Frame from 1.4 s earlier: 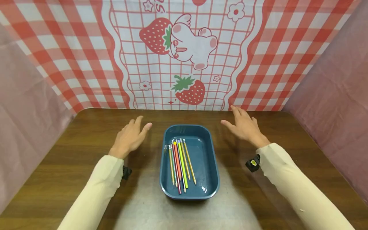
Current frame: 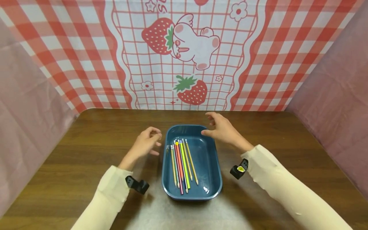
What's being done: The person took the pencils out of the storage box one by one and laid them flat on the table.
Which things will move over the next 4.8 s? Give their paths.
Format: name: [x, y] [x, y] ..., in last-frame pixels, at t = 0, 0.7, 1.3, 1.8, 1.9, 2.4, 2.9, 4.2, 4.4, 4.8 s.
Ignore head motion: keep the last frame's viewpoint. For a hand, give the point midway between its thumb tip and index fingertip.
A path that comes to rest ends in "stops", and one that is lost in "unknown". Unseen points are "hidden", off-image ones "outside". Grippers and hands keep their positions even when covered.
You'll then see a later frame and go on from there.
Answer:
left hand: [165, 134] [169, 139] [170, 143] [170, 145] [169, 145] [169, 147] [170, 146] [171, 142] stops
right hand: [207, 123] [197, 135] [195, 140] [191, 141] [191, 143] [190, 146] [189, 147] [192, 148] stops

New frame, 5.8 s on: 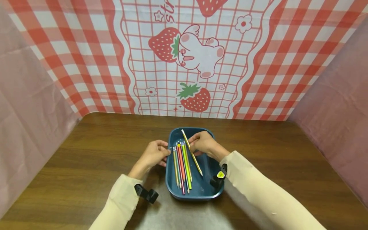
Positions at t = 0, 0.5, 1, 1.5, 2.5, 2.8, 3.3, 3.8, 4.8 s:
yellow pencil with black stripes: [192, 153] [201, 145] [221, 143] [234, 154] [236, 157] stops
right hand: [193, 147] [202, 138] [222, 136] [234, 149] [237, 145] [224, 138] [205, 141] [192, 147] [196, 157]

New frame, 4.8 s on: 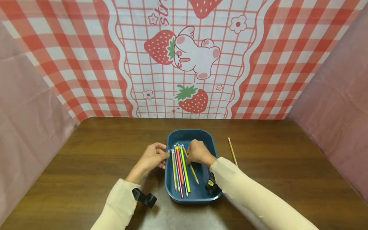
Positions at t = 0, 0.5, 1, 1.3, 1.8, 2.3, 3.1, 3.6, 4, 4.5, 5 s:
yellow pencil with white eraser: [191, 164] [187, 159] [190, 152] [197, 149] [211, 144] [223, 145] [237, 154] [238, 157] stops
right hand: [194, 158] [189, 155] [192, 147] [198, 143] [212, 138] [224, 139] [237, 149] [238, 153] [238, 153] [238, 149] [232, 141]

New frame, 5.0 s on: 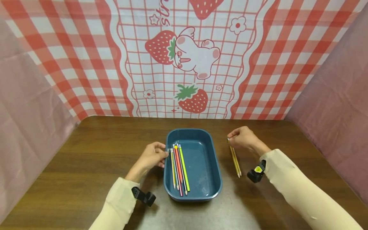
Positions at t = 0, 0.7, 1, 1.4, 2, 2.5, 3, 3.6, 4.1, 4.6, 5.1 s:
neon green pencil: [184, 167] [184, 167] [184, 167] [184, 167] [184, 167] [184, 167] [186, 167] [189, 168] [189, 165] [187, 163] [193, 158]
right hand: [231, 140] [209, 136] [201, 138] [194, 142] [188, 152] [187, 156] [189, 158] [190, 159] [187, 156] [186, 153] [192, 149]

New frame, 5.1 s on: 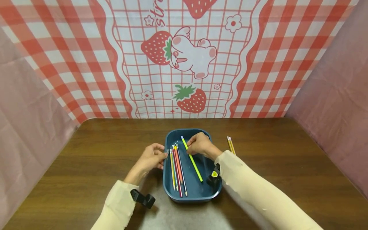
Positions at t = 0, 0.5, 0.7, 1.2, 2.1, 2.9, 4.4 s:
neon green pencil: [192, 158] [196, 154] [198, 153] [202, 149] [216, 145] [229, 147] [240, 157]
right hand: [190, 149] [195, 145] [197, 143] [201, 140] [215, 135] [228, 137] [238, 148]

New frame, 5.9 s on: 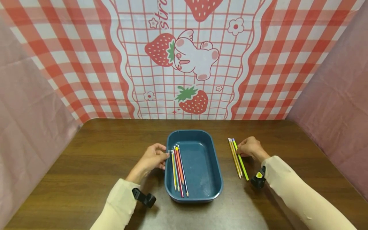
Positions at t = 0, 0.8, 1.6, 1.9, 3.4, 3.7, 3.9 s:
right hand: [239, 151] [240, 149] [237, 140] [233, 136] [202, 137] [197, 140] [194, 142]

